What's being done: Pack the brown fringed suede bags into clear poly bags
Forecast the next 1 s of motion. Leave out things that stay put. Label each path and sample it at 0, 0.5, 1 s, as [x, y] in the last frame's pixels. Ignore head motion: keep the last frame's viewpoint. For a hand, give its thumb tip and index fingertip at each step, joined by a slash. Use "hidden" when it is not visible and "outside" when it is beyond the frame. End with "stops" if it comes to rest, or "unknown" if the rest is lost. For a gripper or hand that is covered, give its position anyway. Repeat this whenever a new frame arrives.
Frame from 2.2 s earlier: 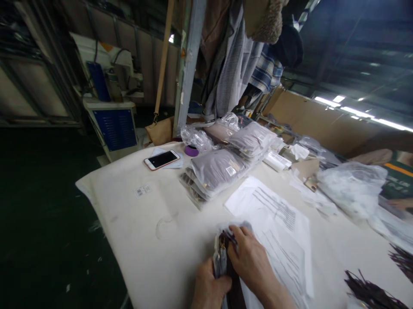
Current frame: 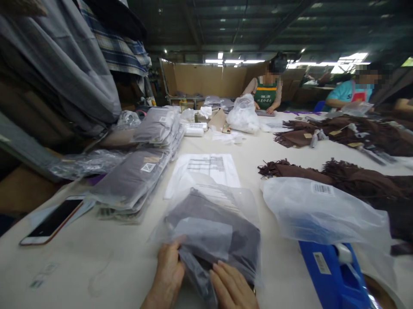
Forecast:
left hand: [189, 237]/[184, 235] [190, 242]/[185, 242] [191, 246]/[187, 233]
right hand: [224, 285]/[209, 272] [201, 247]/[202, 229] [205, 242]/[202, 227]

